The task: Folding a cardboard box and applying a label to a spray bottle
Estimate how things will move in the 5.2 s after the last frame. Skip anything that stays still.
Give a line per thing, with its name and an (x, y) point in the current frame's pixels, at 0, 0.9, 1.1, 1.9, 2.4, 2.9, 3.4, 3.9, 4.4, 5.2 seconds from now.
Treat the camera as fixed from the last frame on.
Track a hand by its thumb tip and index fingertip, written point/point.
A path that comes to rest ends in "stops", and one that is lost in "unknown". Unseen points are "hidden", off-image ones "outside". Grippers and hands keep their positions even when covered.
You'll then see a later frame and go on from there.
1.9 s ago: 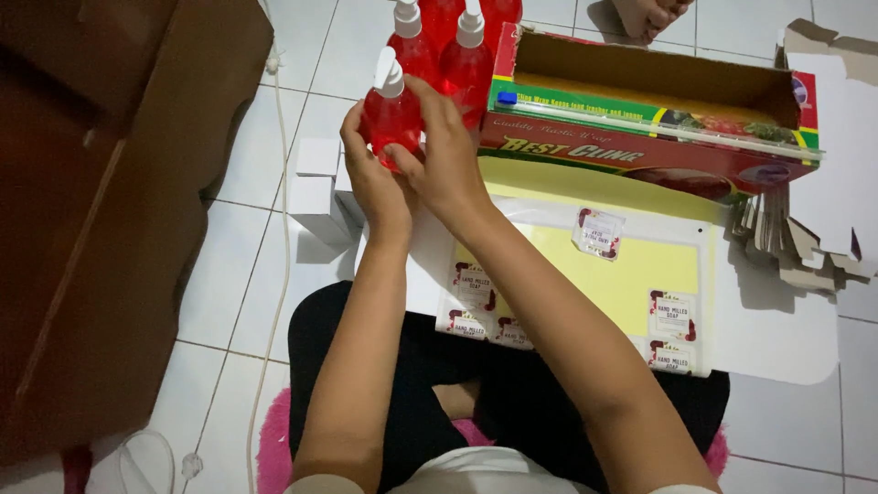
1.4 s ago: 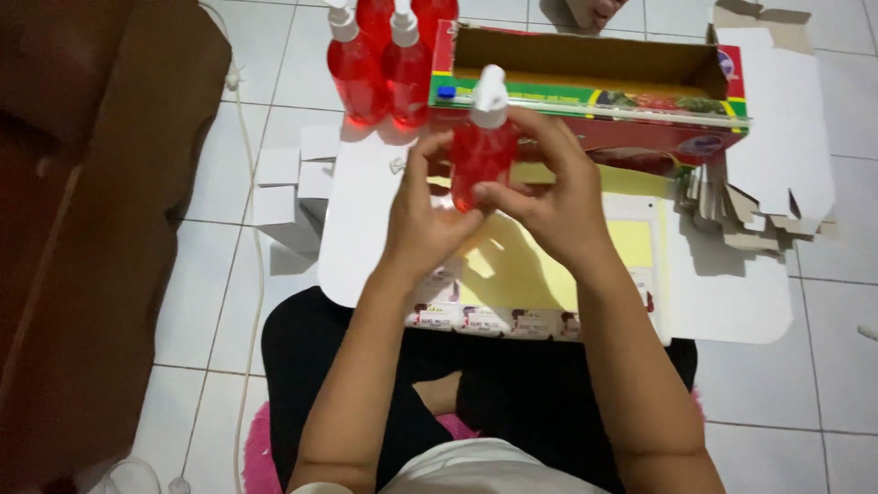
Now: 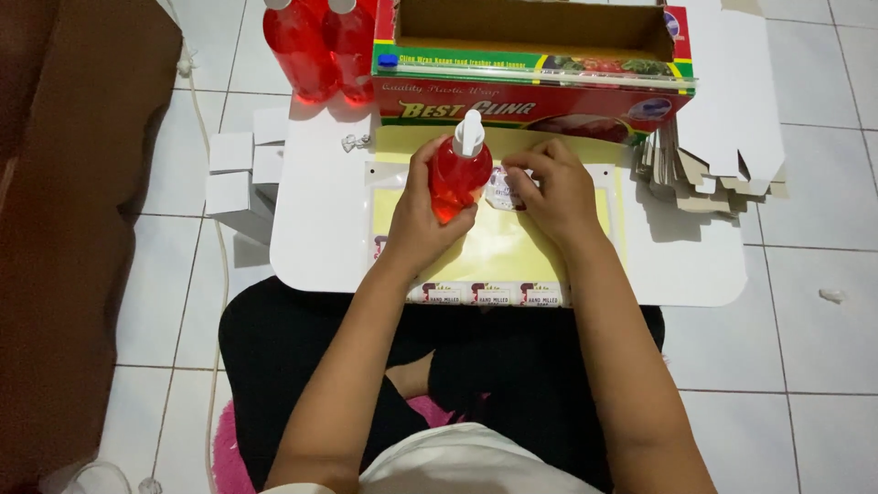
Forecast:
white soap label sticker: (505, 189) (505, 192) (505, 194) (501, 182) (502, 182) (509, 179) (510, 180) (510, 184) (514, 180) (519, 178)
right hand: (512, 169)/(508, 162) (496, 185)/(503, 173) (485, 207)/(497, 195) (508, 187)/(507, 181) (518, 178)/(503, 182) (530, 171)/(509, 173) (535, 185)/(505, 168) (518, 186)/(501, 177) (532, 179)/(506, 170) (529, 169)/(511, 165)

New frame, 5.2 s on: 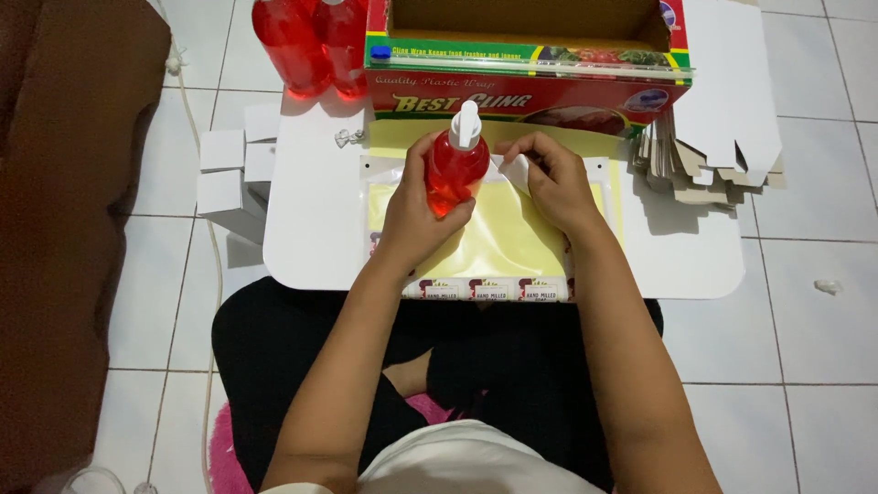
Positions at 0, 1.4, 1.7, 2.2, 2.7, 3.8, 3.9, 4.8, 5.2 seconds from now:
left hand: (477, 205)/(443, 132) (475, 205)/(442, 133) (475, 205)/(441, 134) (475, 205)/(441, 133) (475, 204)/(443, 131) (524, 230)/(534, 187) (528, 228)/(535, 189) stops
right hand: (526, 162)/(507, 158) (531, 156)/(517, 150) (530, 158)/(517, 149) (522, 199)/(523, 186) (529, 161)/(527, 155) (524, 160)/(531, 153) (522, 162)/(529, 156) (527, 159)/(530, 157) (528, 155)/(532, 155)

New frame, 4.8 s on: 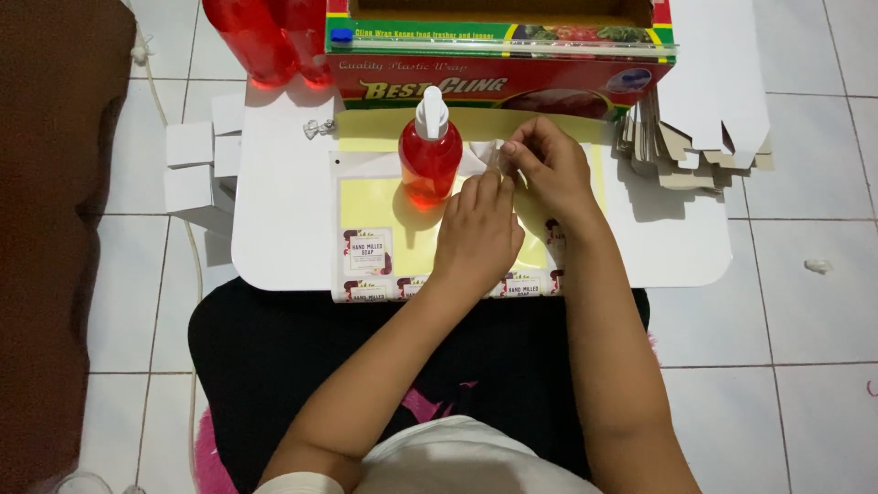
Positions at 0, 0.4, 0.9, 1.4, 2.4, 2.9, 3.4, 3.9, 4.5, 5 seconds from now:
white soap label sticker: (494, 156) (492, 153) (491, 150) (493, 148) (492, 144) (493, 142) (494, 139) (497, 135) stops
right hand: (506, 146)/(510, 144) (507, 142)/(512, 142) (509, 139)/(515, 141) (512, 137)/(516, 138) (520, 131)/(522, 136) (522, 128)/(523, 134) (525, 127)/(527, 130) (530, 123)/(532, 126) stops

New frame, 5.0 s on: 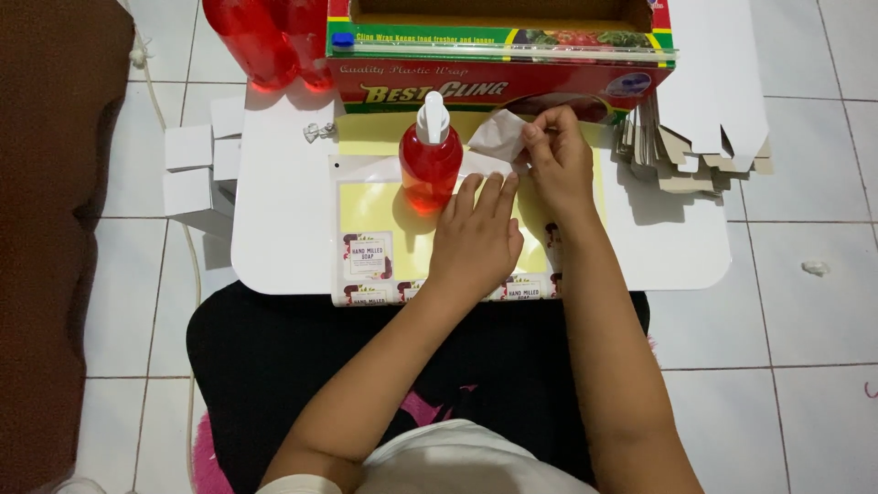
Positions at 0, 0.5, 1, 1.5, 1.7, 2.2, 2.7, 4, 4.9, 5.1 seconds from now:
white soap label sticker: (499, 134) (502, 133) (503, 131) (505, 130) (505, 130) (506, 130) (508, 130) (520, 149) (505, 158) (545, 114)
left hand: (511, 223)/(512, 180) (511, 223)/(512, 180) (511, 223)/(512, 180) (511, 223)/(513, 181) (511, 222)/(512, 180) (510, 222)/(512, 179) (511, 223)/(513, 180) (511, 204)/(509, 154) (489, 195)/(493, 148) (511, 202)/(499, 136)
right hand: (536, 124)/(536, 128) (539, 121)/(539, 127) (540, 122)/(541, 128) (541, 120)/(542, 125) (540, 120)/(541, 125) (544, 120)/(544, 125) (543, 119)/(545, 124) (540, 133)/(545, 140) (509, 147)/(524, 141) (558, 110)/(565, 113)

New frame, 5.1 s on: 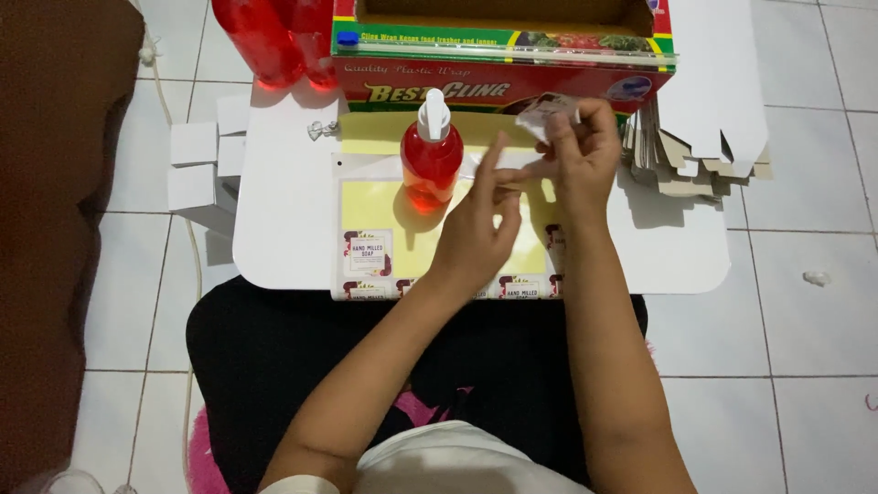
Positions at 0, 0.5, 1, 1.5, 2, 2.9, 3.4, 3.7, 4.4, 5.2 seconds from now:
white soap label sticker: (546, 117) (528, 125) (539, 132) (477, 192) (452, 184) (445, 171) (440, 174) stops
left hand: (511, 202)/(501, 136) (444, 193)/(393, 88) (452, 195)/(426, 128) (447, 215)/(426, 134) (452, 210)/(422, 129) (414, 173)/(420, 118) (414, 175)/(419, 126) (415, 175)/(421, 127) (413, 170)/(420, 127) (414, 165)/(425, 125)
right hand: (560, 113)/(567, 116) (540, 120)/(552, 127) (546, 131)/(558, 129) (476, 202)/(484, 190) (453, 187)/(470, 177) (443, 185)/(458, 165) (443, 186)/(456, 166) (451, 170)/(462, 165) stops

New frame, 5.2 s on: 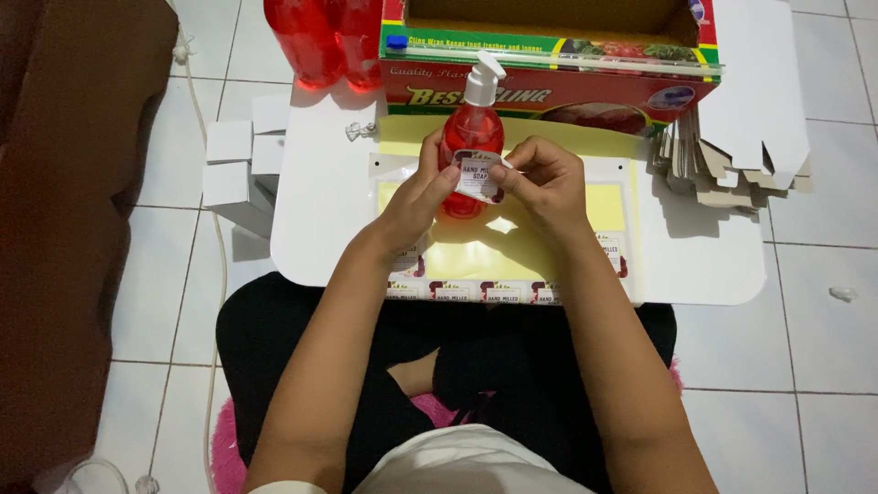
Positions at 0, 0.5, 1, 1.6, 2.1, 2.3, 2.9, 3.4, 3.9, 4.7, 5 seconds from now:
left hand: (460, 167)/(466, 127) (459, 169)/(465, 129) (459, 168)/(466, 131) (455, 168)/(462, 131) (465, 175)/(464, 129) (465, 181)/(466, 128) (460, 188)/(465, 128) (458, 197)/(466, 127) (451, 198)/(460, 125) stops
right hand: (489, 169)/(502, 169) (490, 167)/(505, 168) (489, 167)/(505, 170) (487, 171)/(502, 174) (482, 172)/(501, 175) (482, 174)/(502, 175) (481, 174)/(498, 177) (481, 171)/(497, 173) (478, 181)/(496, 171) (476, 185)/(500, 152) (467, 193)/(481, 133)

